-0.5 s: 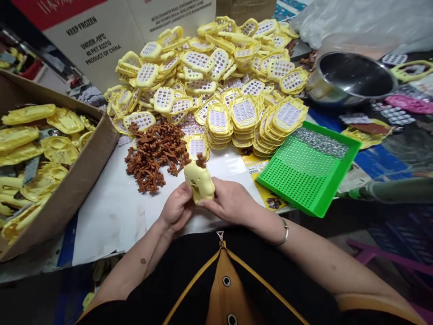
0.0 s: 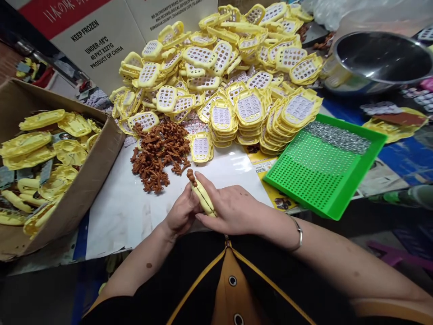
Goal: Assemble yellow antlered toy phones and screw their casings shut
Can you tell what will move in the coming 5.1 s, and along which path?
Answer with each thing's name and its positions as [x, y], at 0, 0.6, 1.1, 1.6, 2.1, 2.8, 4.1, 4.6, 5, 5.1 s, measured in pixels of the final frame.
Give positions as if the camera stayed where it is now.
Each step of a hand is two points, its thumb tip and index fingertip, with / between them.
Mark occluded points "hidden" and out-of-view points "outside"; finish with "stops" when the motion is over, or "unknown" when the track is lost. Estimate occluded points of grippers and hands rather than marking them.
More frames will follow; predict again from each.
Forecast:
yellow antlered toy phone: [203, 197] [205, 203] [196, 194] [198, 195] [201, 185] [207, 199] [288, 179] [229, 160] [219, 184] [230, 187]
dark electric screwdriver: [409, 196] [409, 196] [409, 196] [409, 196] [409, 196] [409, 196] hidden outside hidden hidden
left hand: [199, 193]/[205, 181] [203, 200]/[205, 188] [197, 191]/[196, 180] [201, 194]/[203, 185] [195, 182]/[202, 178] [202, 205]/[206, 191] [297, 176]/[297, 170] [230, 148]/[230, 139] [217, 170]/[223, 165] [232, 173]/[235, 169]
right hand: [199, 215]/[196, 173] [198, 221]/[198, 179] [197, 213]/[194, 180] [199, 210]/[199, 182] [202, 205]/[199, 177] [207, 206]/[209, 190] outside outside unknown

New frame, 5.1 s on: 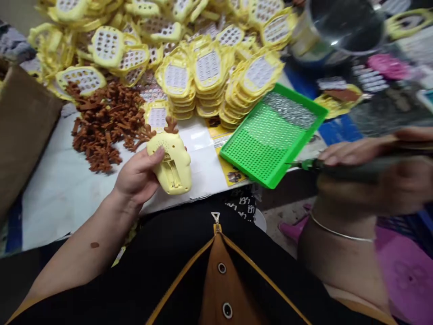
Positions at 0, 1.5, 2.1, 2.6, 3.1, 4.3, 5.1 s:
yellow antlered toy phone: [170, 162] [245, 162] [243, 164] [243, 166] [242, 168] [244, 165] [247, 157]
left hand: [170, 146]/[179, 142] [264, 153]/[260, 152] [264, 159]/[254, 154] [269, 161]/[259, 157] [267, 163]/[258, 162] [268, 158]/[260, 154] [268, 147]/[259, 141]

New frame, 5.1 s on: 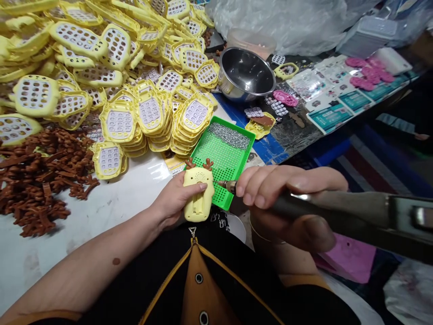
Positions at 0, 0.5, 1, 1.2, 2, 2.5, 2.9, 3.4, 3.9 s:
yellow antlered toy phone: [198, 193] [199, 194] [197, 190] [196, 184] [197, 179] stops
dark electric screwdriver: [342, 215] [326, 208] [342, 201] [343, 172] [338, 180] [337, 231] [330, 235] [336, 169] [328, 155]
left hand: [211, 184]/[207, 175] [215, 187]/[208, 178] [209, 179]/[205, 173] [204, 172]/[201, 164] [205, 176]/[201, 168] [208, 176]/[203, 168] stops
right hand: [313, 225]/[303, 196] [251, 212]/[245, 195] [298, 203]/[293, 178] [270, 168]/[276, 154] [289, 180]/[292, 165] [284, 241]/[276, 212] [262, 243]/[258, 225] [276, 172]/[279, 157] [255, 162]/[256, 152]

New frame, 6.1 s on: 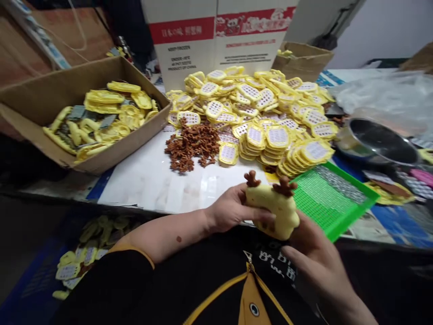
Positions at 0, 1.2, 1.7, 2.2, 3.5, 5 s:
yellow phone back shell: hidden hidden [85, 156] [71, 144] [165, 169] [162, 176]
green and brown circuit board: hidden hidden hidden hidden [187, 164] [184, 178]
left hand: [277, 216]/[273, 196] [68, 203]/[62, 194] [98, 154]/[99, 146] [73, 131]/[75, 125] [157, 160]/[165, 148] [152, 166]/[164, 154]

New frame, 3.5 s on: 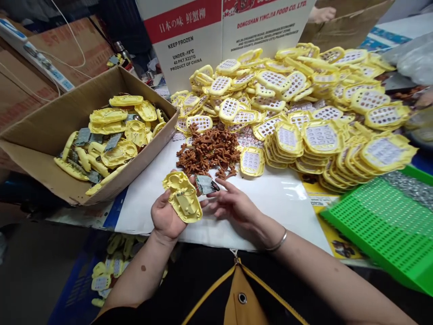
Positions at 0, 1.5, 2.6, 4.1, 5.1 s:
yellow phone back shell: [183, 196] [179, 207] [180, 210] [207, 220] [199, 210]
green and brown circuit board: [206, 185] [205, 205] [230, 197] hidden [224, 218]
left hand: [172, 188]/[179, 169] [168, 199]/[179, 176] [169, 203]/[182, 180] [194, 201]/[224, 201] [204, 193]/[201, 189]
right hand: [214, 199]/[212, 181] [217, 206]/[212, 189] [228, 206]/[223, 191] [215, 203]/[212, 198] [222, 230]/[211, 199]

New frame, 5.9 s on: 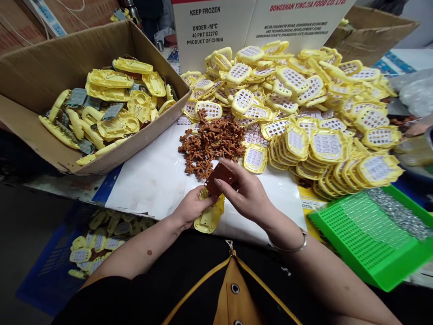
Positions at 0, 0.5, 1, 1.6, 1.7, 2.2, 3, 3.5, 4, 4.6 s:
yellow phone back shell: [210, 212] [209, 210] [212, 209] [213, 208] [212, 208] [213, 208] [210, 200] stops
green and brown circuit board: [221, 179] [225, 184] [222, 186] [230, 184] [230, 183] [225, 185] [216, 201] [215, 202] [212, 201] [210, 203]
left hand: [222, 196]/[218, 190] [217, 198]/[216, 193] [218, 201]/[218, 195] [220, 200]/[218, 197] [220, 200]/[219, 198] [217, 198]/[217, 195] [212, 192]/[212, 187] [207, 202]/[211, 190] [212, 197]/[212, 191] [210, 199]/[213, 190]
right hand: [218, 181]/[216, 161] [227, 189]/[223, 179] [225, 192]/[219, 186] [227, 180]/[226, 168] [227, 177]/[226, 172] [227, 177]/[228, 175] [218, 198]/[224, 196] [217, 198]/[224, 197] [214, 198]/[222, 198] [212, 217]/[210, 186]

